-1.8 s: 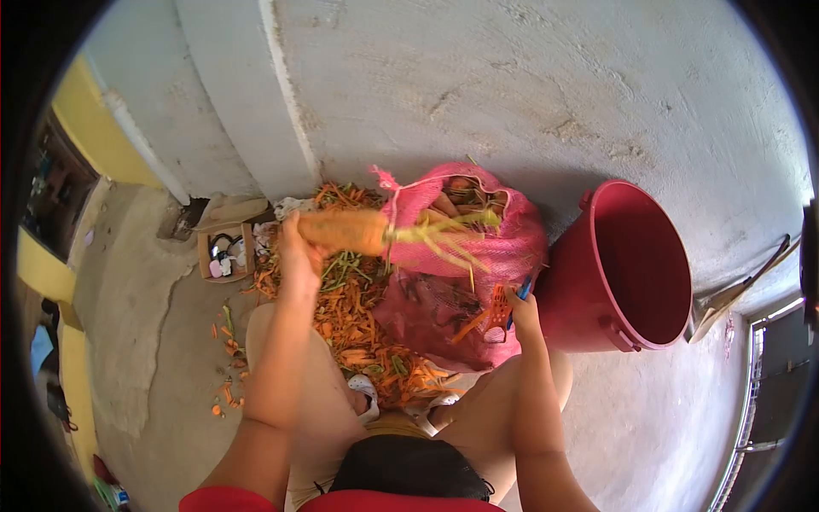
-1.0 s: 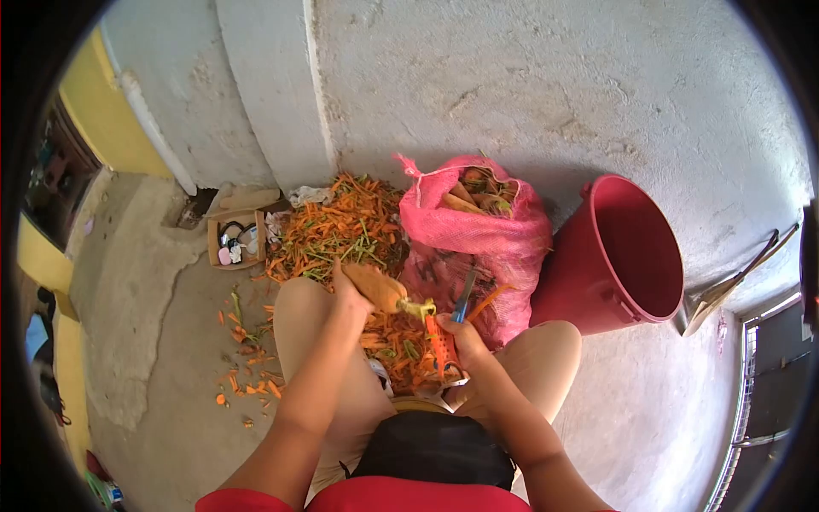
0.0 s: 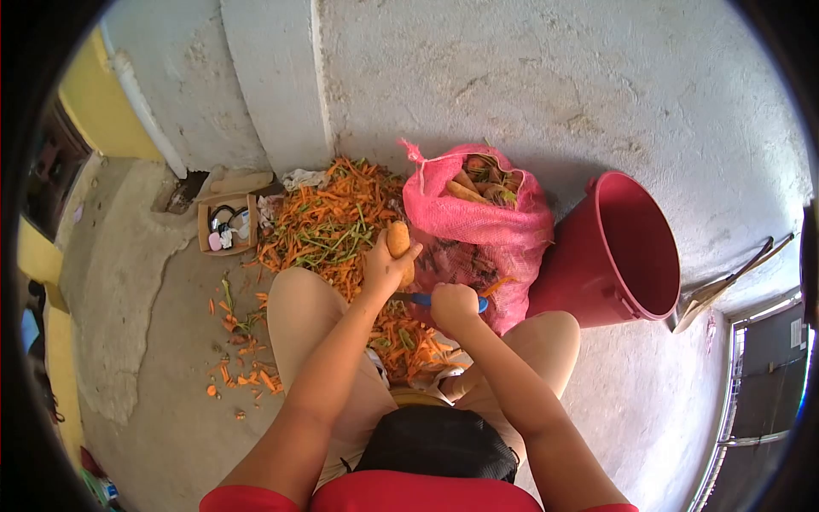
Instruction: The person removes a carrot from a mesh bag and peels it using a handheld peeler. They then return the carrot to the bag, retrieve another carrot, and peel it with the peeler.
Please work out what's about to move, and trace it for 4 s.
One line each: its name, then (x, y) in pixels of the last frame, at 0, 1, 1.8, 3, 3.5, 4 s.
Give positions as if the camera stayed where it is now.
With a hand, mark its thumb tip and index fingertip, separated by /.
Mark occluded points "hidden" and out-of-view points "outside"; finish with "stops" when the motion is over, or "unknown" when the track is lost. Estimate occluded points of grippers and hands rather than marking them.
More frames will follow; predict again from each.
large carrot: (401, 253) (405, 268) (399, 271) (414, 293) (415, 295) (415, 288)
orange plastic peeler: (447, 338) (463, 314) (452, 268) (425, 267) (419, 272) (466, 245)
blue-handled knife: (426, 301) (452, 280) (486, 243) (461, 240) (443, 231) (502, 225)
left hand: (419, 246)/(401, 236) (413, 245)/(411, 248) (386, 238)/(405, 250) (416, 260)/(436, 270) (413, 263)/(433, 272) (417, 261)/(430, 278)
right hand: (438, 307)/(445, 300) (456, 288)/(461, 288) (464, 238)/(466, 256) (441, 232)/(442, 247) (436, 237)/(447, 246) (480, 220)/(480, 229)

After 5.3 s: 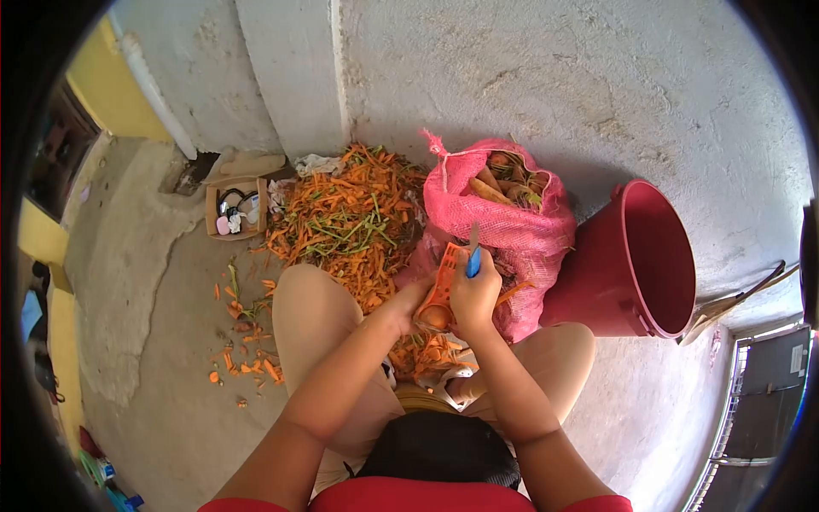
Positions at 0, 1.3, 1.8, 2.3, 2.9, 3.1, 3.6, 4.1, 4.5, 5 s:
orange plastic peeler: (443, 282) (516, 240) (443, 279) (491, 251) (492, 245) (518, 240) (451, 275) (451, 284) (523, 252) (450, 289)
blue-handled knife: (473, 257) (554, 220) (477, 250) (532, 235) (521, 214) (552, 220) (489, 261) (484, 262) (560, 235) (486, 276)
left hand: (437, 268)/(458, 281) (441, 276)/(456, 296) (436, 267)/(452, 280) (441, 267)/(451, 282) (449, 292)/(458, 316) (439, 275)/(458, 295) (437, 264)/(453, 277) (445, 274)/(460, 287) (449, 278)/(472, 296) (439, 271)/(458, 285)
right hand: (460, 258)/(466, 253) (536, 217)/(532, 230) (466, 248)/(467, 254) (515, 226)/(508, 240) (510, 222)/(512, 229) (533, 220)/(533, 232) (467, 250)/(470, 254) (467, 259)/(475, 255) (544, 234)/(545, 241) (470, 263)/(478, 258)

